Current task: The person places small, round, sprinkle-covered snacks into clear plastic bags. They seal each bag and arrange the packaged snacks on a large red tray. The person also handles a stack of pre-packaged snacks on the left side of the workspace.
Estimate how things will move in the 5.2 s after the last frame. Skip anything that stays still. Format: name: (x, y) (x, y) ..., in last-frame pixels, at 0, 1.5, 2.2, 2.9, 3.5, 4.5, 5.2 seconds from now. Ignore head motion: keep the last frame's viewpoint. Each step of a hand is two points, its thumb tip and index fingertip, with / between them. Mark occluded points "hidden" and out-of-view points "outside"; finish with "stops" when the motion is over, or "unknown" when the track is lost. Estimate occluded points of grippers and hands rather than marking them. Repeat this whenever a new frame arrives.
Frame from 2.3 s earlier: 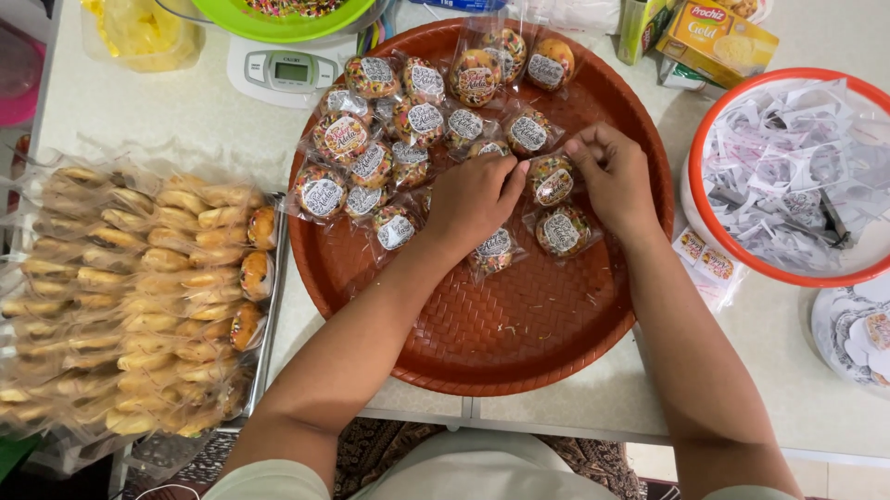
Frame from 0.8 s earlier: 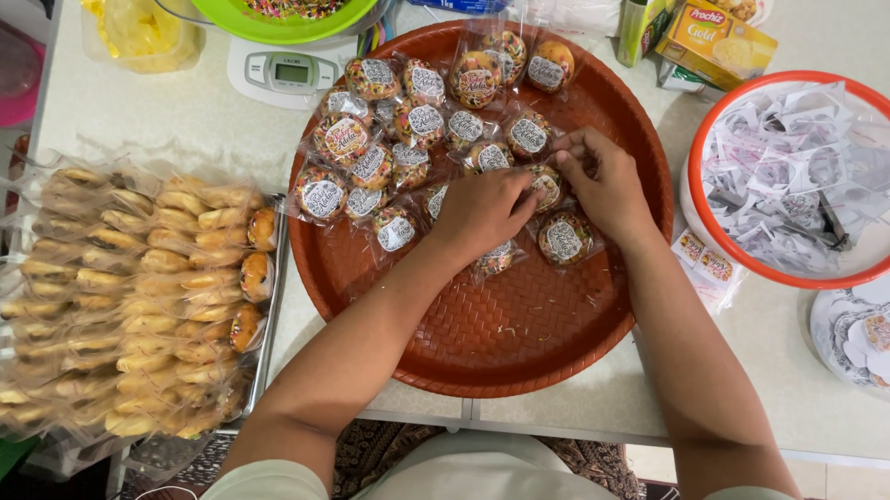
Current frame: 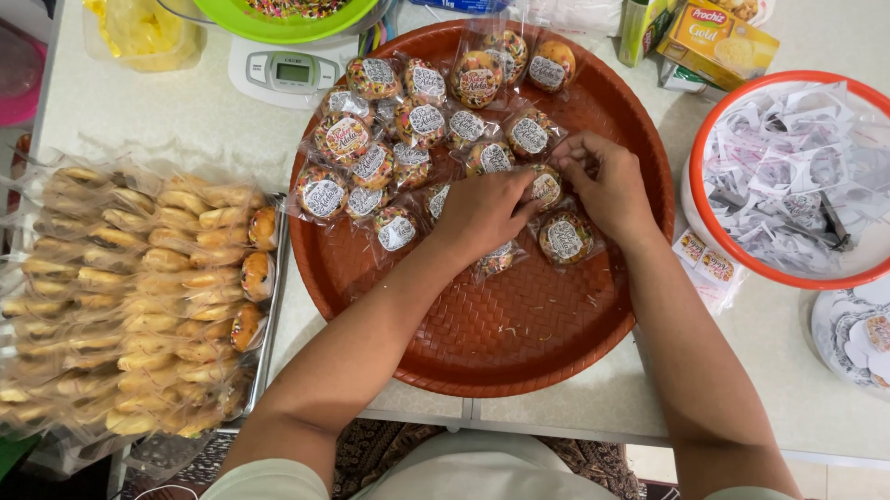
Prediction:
bagged sprinkle snack: (551, 64) (568, 164) (555, 195) (545, 191) (536, 191) (541, 194) (541, 197)
left hand: (537, 200)/(523, 202) (541, 174)/(525, 178) (535, 174)/(537, 179) (533, 171)/(533, 169) (523, 159)/(532, 169) (526, 172)/(531, 148) (527, 170)/(530, 162)
right hand: (561, 162)/(554, 152) (587, 148)/(619, 146) (575, 166)/(596, 141) (543, 154)/(539, 134) (546, 162)/(546, 165) (531, 167)/(545, 168) (532, 166)/(540, 164)

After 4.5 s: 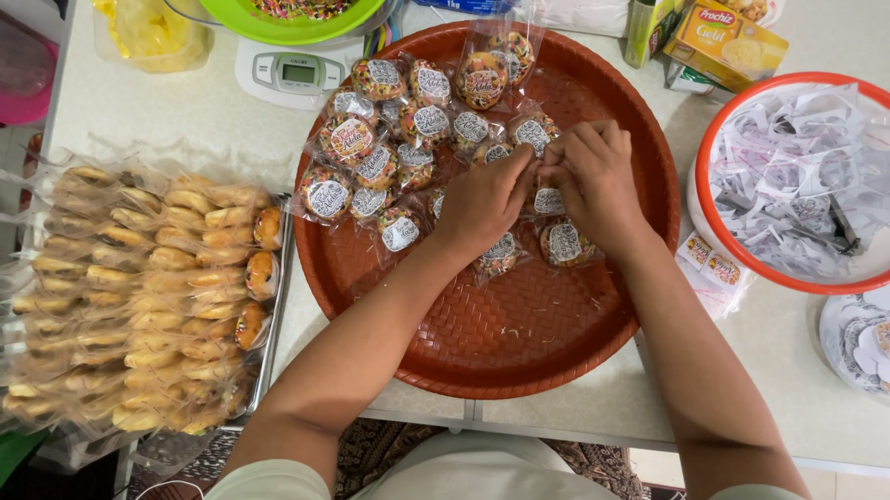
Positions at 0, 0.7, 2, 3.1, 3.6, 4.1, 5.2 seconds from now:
bagged sprinkle snack: (547, 194) (546, 197) (549, 176) (550, 180) (549, 183) (549, 164) (541, 173)
left hand: (532, 172)/(536, 148) (533, 170)/(535, 162) (524, 164)/(522, 171) (528, 165)/(525, 169) (525, 163)/(529, 172) (526, 158)/(529, 170) (518, 141)/(524, 145)
right hand: (536, 167)/(551, 168) (537, 166)/(546, 164) outside/(855, 128) (858, 186)/(852, 176) unknown

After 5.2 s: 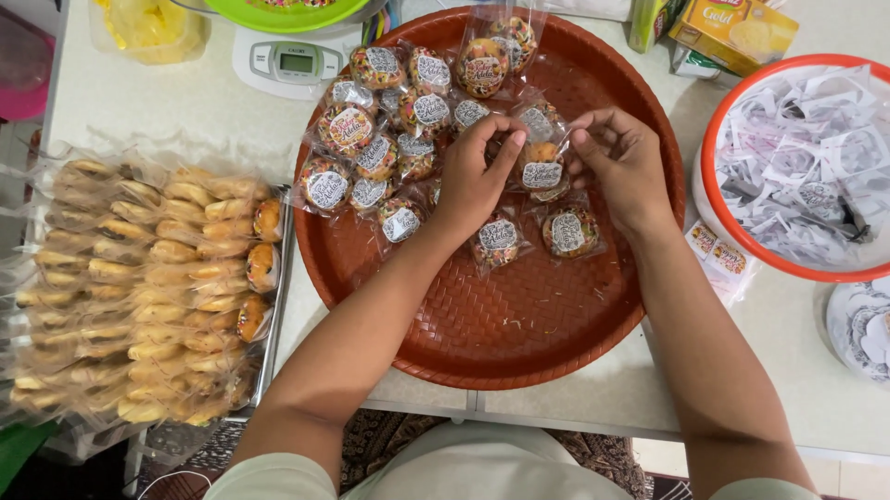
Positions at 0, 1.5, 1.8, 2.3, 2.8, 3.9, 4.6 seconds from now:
bagged sprinkle snack: (541, 161) (542, 159) (540, 153) (536, 162) (541, 162) (549, 171) (548, 178)
left hand: (517, 129)/(523, 134) (511, 121)/(512, 159) (512, 130)/(510, 168) (513, 153)/(508, 180) (521, 159)/(512, 176) (540, 155)/(532, 167) (532, 161)/(520, 187)
right hand: (576, 132)/(576, 128) (584, 144)/(569, 129) (566, 134)/(566, 127) (536, 170)/(557, 143) (536, 180)/(561, 153) (562, 146)/(569, 150) (567, 151)/(570, 170)

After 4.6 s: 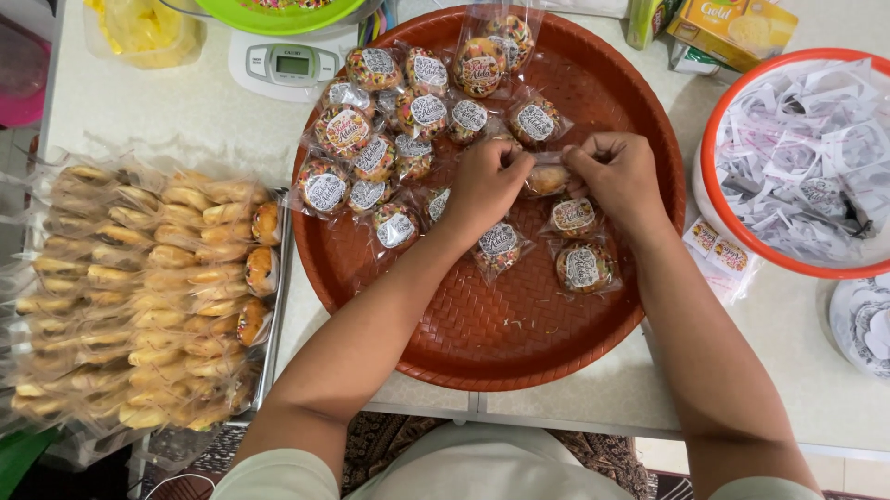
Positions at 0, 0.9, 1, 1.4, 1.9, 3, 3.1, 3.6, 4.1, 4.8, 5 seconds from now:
bagged sprinkle snack: (547, 179) (550, 190) (551, 186) (551, 175) (542, 155) (576, 151) (587, 146) stops
bagged sprinkle snack: (478, 65) (478, 65) (478, 65) (478, 65) (478, 65) (478, 65) (478, 65) (488, 62) (548, 149) (537, 171) (535, 172)
left hand: (530, 162)/(518, 188) (519, 187)/(530, 173) (509, 191)/(535, 174) (541, 198)/(537, 167) (540, 164)/(525, 144) (530, 177)/(522, 171) (527, 172)/(524, 164) (537, 165)/(525, 158) (516, 139)/(513, 141) (523, 140)/(524, 146) (522, 140)/(523, 149)
right hand: (566, 151)/(568, 170) (573, 168)/(579, 182) (575, 167)/(581, 182) (577, 159)/(588, 153) (538, 172)/(542, 133) (589, 120)/(585, 110) (573, 100)/(564, 87) (502, 29)/(505, 27) (578, 110)/(587, 108) (559, 134)/(567, 117) (548, 152)/(555, 136)

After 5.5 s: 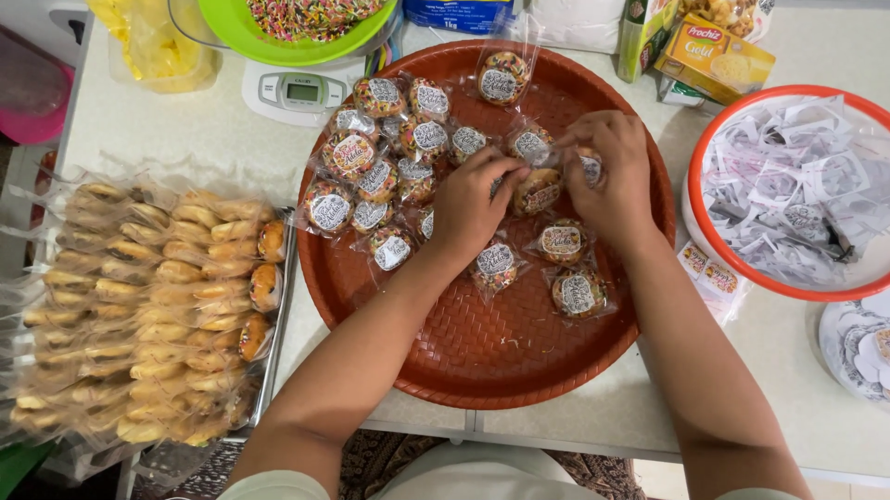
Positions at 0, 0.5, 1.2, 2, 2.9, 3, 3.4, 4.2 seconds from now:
right hand: (568, 152)/(562, 145) (537, 174)/(534, 176) (522, 184)/(531, 172) (525, 194)/(530, 185) (817, 109)/(835, 118) (815, 129)/(837, 143) (787, 201)/(788, 188) (598, 144)/(589, 133)

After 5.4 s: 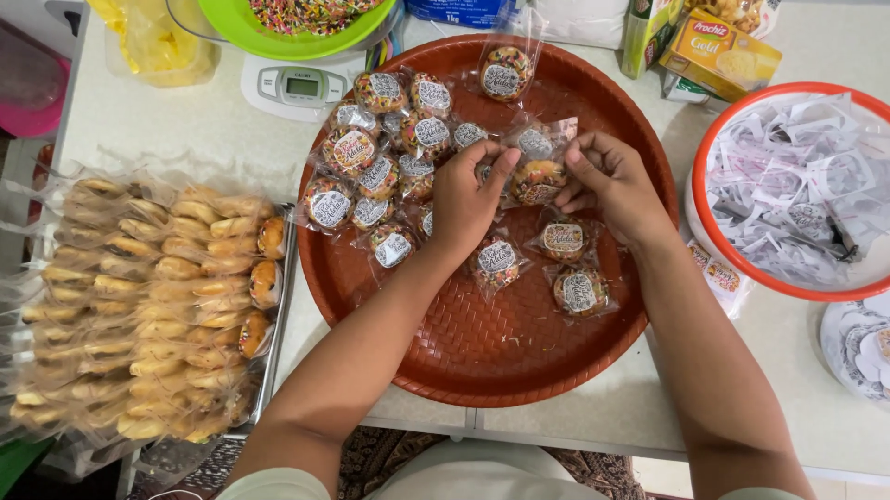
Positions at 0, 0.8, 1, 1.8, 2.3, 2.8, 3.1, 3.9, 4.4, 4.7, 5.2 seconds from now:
bagged sprinkle snack: (537, 182) (536, 183) (540, 185) (547, 186) (553, 186) (549, 187) (543, 183) (597, 117) (577, 112) (561, 124) (561, 124)
left hand: (514, 151)/(513, 164) (512, 154)/(511, 179) (515, 163)/(513, 188) (520, 177)/(513, 210) (514, 195)/(525, 175) (551, 203)/(542, 168) (545, 187)/(530, 177) (534, 174)/(522, 158) (536, 190)/(523, 185) (531, 197)/(527, 198) (538, 195)/(520, 201)
right hand: (569, 149)/(564, 157) (567, 153)/(559, 171) (566, 159)/(562, 176) (568, 170)/(568, 188) (573, 169)/(566, 185) (573, 164)/(581, 187) (558, 150)/(565, 132) (636, 117)/(628, 125) (606, 128)/(608, 103) (532, 67)/(515, 53) (520, 52)/(507, 39)

